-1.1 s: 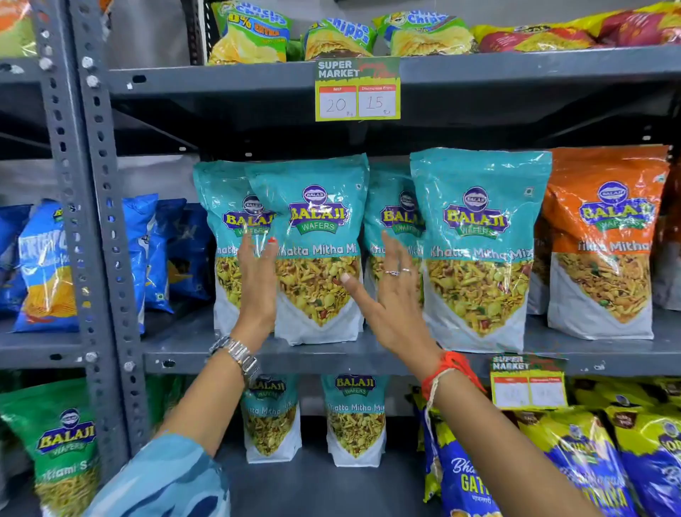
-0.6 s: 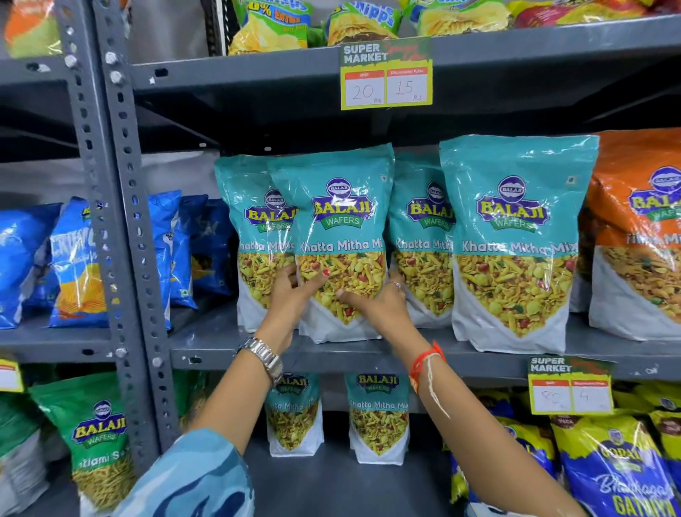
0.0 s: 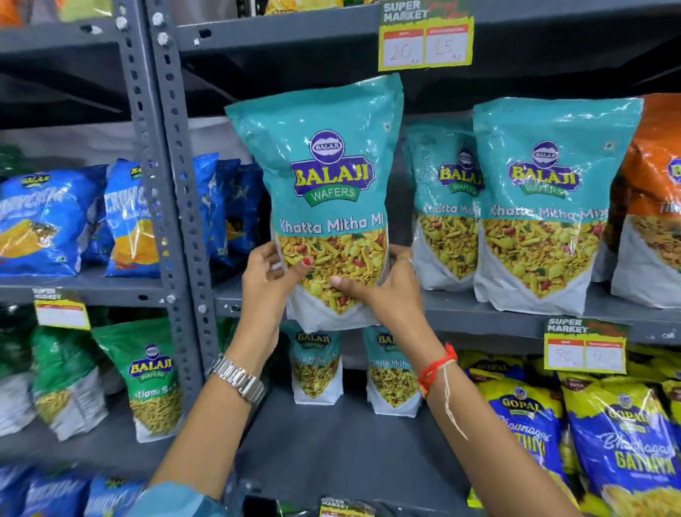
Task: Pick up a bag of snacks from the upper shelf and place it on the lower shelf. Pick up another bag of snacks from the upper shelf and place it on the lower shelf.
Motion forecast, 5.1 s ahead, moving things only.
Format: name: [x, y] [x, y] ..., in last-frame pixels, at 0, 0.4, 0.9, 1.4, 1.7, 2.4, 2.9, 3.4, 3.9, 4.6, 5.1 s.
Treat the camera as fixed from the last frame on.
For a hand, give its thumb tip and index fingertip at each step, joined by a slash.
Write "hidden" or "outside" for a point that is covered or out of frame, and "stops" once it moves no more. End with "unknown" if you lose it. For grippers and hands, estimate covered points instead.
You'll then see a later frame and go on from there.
teal Balaji Khatta Mitha snack bag: [328, 205] [311, 299] [315, 400] [299, 385] [297, 383] stops
teal Balaji Khatta Mitha snack bag: [546, 206] [546, 206] [546, 206] [546, 206] [546, 206] [546, 206] [541, 207] [537, 206] [445, 308] [404, 391] [406, 391]
left hand: [307, 259]/[286, 242] [283, 373]/[260, 336] [285, 445]/[275, 416] [277, 427]/[270, 406] [269, 412]/[258, 399] [474, 274]/[463, 260] [527, 235]/[480, 220] [516, 248]/[476, 223] [442, 392]/[389, 342] [389, 441]/[361, 398] [391, 435]/[368, 399]
right hand: [329, 277]/[378, 247] [299, 392]/[347, 328] [291, 452]/[331, 413] [288, 439]/[325, 415] [292, 443]/[331, 405] [525, 309]/[555, 291] [540, 261]/[581, 235] [523, 268]/[575, 233] [429, 411]/[476, 353] [380, 453]/[418, 423] [390, 452]/[422, 428]

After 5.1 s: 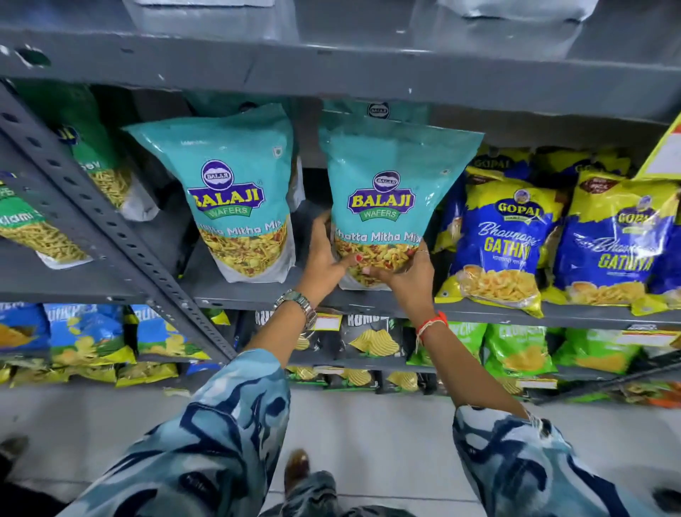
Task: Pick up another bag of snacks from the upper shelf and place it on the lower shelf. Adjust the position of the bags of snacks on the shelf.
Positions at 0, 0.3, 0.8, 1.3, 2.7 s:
teal Balaji Khatta Mitha snack bag: [385, 203] [385, 202] [400, 204] stops
teal Balaji Khatta Mitha snack bag: [516, 9] [516, 9] [516, 9] outside outside
teal Balaji Khatta Mitha snack bag: [202, 3] [202, 3] [202, 3] [202, 3] outside
left hand: [364, 254]/[335, 213] [363, 251]/[326, 209] outside outside outside
right hand: [361, 269]/[399, 241] [363, 264]/[415, 229] [636, 52]/outside outside outside

